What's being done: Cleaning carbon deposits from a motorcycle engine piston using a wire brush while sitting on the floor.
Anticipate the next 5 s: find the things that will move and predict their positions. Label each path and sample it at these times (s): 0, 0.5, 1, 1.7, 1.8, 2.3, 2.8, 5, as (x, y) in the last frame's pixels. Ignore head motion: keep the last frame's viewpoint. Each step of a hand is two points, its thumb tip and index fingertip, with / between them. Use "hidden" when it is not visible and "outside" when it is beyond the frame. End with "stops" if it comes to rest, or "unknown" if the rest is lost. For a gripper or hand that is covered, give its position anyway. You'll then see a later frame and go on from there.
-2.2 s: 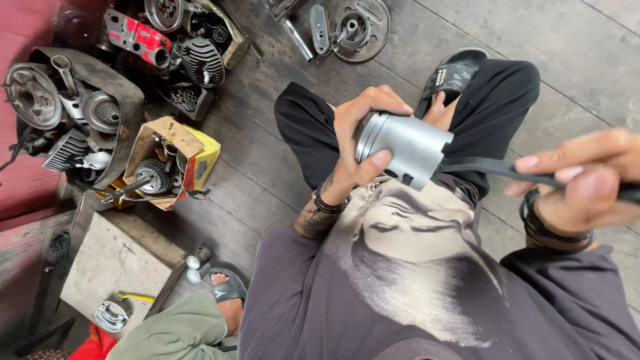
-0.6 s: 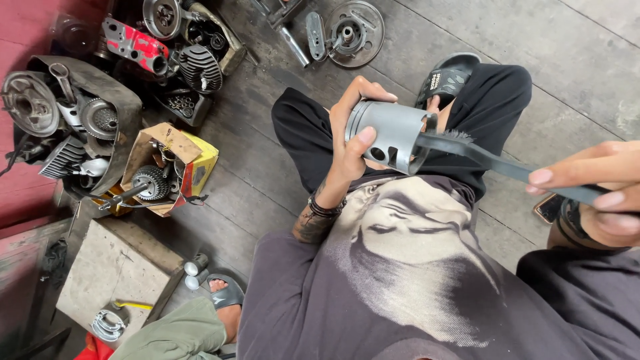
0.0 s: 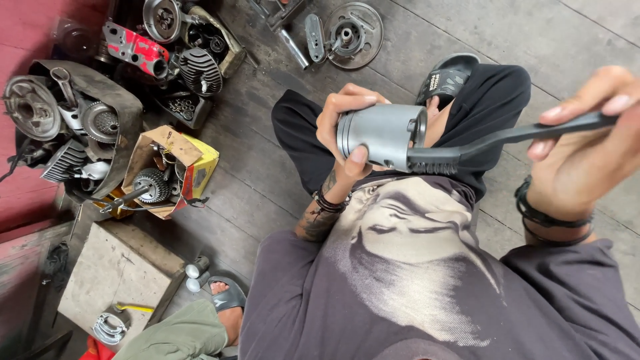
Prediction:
silver engine piston: (382, 136) (384, 129) (415, 147) (419, 141) (419, 141) (427, 144) (426, 139) (389, 106)
black-handled wire brush: (512, 136) (518, 161) (523, 181) (517, 177) (525, 167) (530, 180) (529, 138) hidden
left hand: (368, 150)/(373, 102) (373, 176)/(387, 96) (434, 152)/(432, 114) (438, 148)/(436, 111) (436, 154)/(437, 111) (438, 143)/(448, 117) (432, 138)/(431, 112) (411, 127)/(380, 73)

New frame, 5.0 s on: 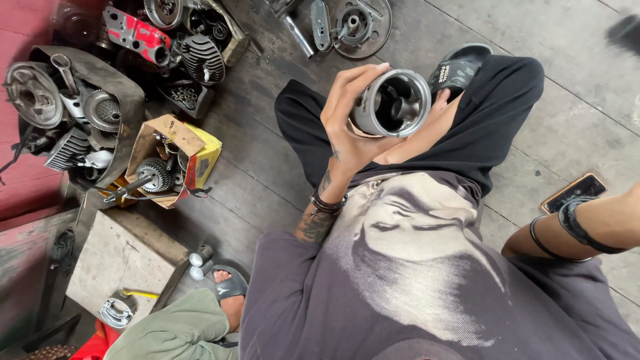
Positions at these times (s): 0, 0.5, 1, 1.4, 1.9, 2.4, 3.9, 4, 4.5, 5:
silver engine piston: (392, 104) (401, 113) (408, 116) (396, 119) (361, 117) (348, 123) (413, 104) (410, 116) (411, 141) (414, 130)
black-handled wire brush: hidden (512, 160) (475, 147) (465, 117) (395, 47) (382, 50) (482, 139) (468, 157) (522, 145) (550, 156)
left hand: (415, 125)/(384, 70) (428, 128)/(398, 75) (426, 137)/(407, 81) (417, 139)/(396, 87) (389, 133)/(359, 93) (380, 145)/(346, 105) (427, 130)/(414, 68) (422, 149)/(417, 79) (415, 174)/(420, 109) (433, 157)/(403, 103)

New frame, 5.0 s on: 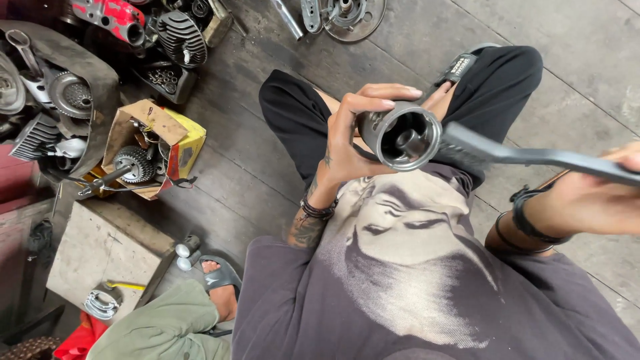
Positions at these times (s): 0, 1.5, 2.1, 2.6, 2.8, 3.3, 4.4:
silver engine piston: (400, 135) (373, 90) (366, 100) (367, 92) (377, 102) (386, 112) (412, 140)
black-handled wire brush: (535, 157) (627, 35) (486, 78) (470, 82) (463, 84) (461, 88) (454, 147)
left hand: (419, 162)/(389, 107) (347, 74)/(393, 69) (341, 90)/(378, 80) (347, 93)/(376, 84) (359, 104)/(389, 87) (394, 137)/(389, 61) (420, 142)/(421, 98)
right hand: outside/(637, 172) outside (531, 115)/(498, 89) (489, 140)/(470, 88) (447, 126)/(464, 100) (459, 95)/(470, 98) (439, 134)/(478, 122)

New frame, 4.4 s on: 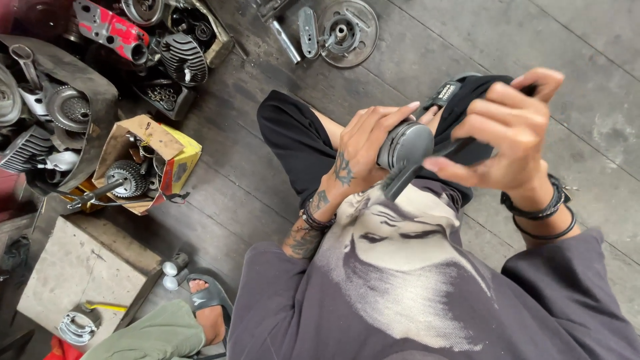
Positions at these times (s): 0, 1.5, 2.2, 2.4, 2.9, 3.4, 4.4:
silver engine piston: (405, 146) (402, 145) (389, 119) (390, 128) (372, 111) (381, 121) (381, 121)
black-handled wire brush: (445, 152) (452, 90) (457, 95) (455, 95) (472, 86) (464, 94) (476, 84)
left hand: (412, 149)/(413, 106) (403, 139)/(413, 113) (410, 151)/(398, 95) (377, 137)/(399, 95) (336, 85)/(392, 39) (362, 141)/(392, 54) (332, 110)/(368, 47)
right hand: (430, 139)/(466, 128) (447, 80)/(479, 77) (450, 107)/(463, 98) (451, 103)/(464, 98) (482, 78)/(497, 86) (458, 95)/(473, 92) (460, 90)/(489, 90)

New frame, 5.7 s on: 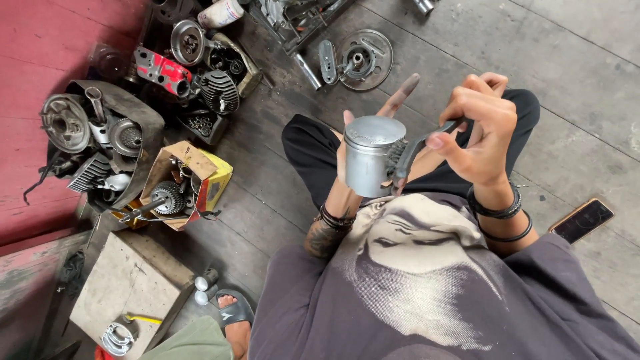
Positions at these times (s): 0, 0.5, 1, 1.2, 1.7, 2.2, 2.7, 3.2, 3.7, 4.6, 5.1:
silver engine piston: (373, 156) (373, 154) (388, 136) (390, 121) (399, 116) (395, 130) (398, 138) (407, 133) (399, 124) (398, 138) (405, 118)
black-handled wire brush: (435, 133) (441, 129) (467, 109) (461, 123) (470, 124) (493, 102) (521, 109) (474, 129) (473, 124) (472, 105) (464, 120)
left hand: (338, 107)/(410, 78) (339, 104)/(414, 78) (345, 133)/(354, 69) (354, 138)/(330, 73) (374, 135)/(338, 73) (389, 147)/(366, 71) (394, 162)/(421, 117) (419, 168)/(419, 116) (427, 150)/(407, 108) (408, 161)/(417, 119) (420, 155)/(410, 110)
right hand: (425, 137)/(444, 131) (430, 129)/(448, 130) (457, 116)/(478, 121) (446, 123)/(475, 123) (454, 122)/(485, 124) (496, 95)/(516, 107) (539, 99)/(535, 109) (461, 123)/(481, 126) (441, 127)/(473, 130) (456, 102)/(479, 111) (444, 122)/(468, 125)

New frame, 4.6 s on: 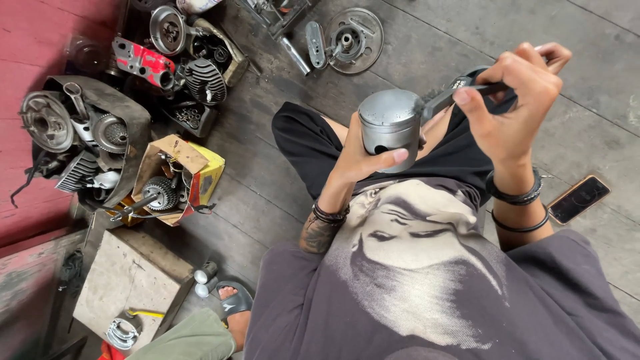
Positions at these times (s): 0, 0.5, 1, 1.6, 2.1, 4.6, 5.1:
silver engine piston: (390, 129) (398, 106) (401, 103) (391, 110) (392, 110) (421, 173) (411, 177)
black-handled wire brush: (470, 90) (461, 108) (466, 100) (469, 97) (472, 107) (538, 162) (575, 103)
left hand: (402, 154)/(410, 107) (414, 145)/(404, 97) (405, 144)/(399, 94) (416, 139)/(388, 92) (413, 135)/(377, 89) (414, 203)/(422, 138) (404, 224)/(429, 114)
right hand: (452, 88)/(478, 95) (439, 111)/(465, 112) (450, 104)/(476, 103) (444, 108)/(473, 101) (452, 115)/(480, 110) (581, 151)/(609, 151) (616, 90)/(611, 93)

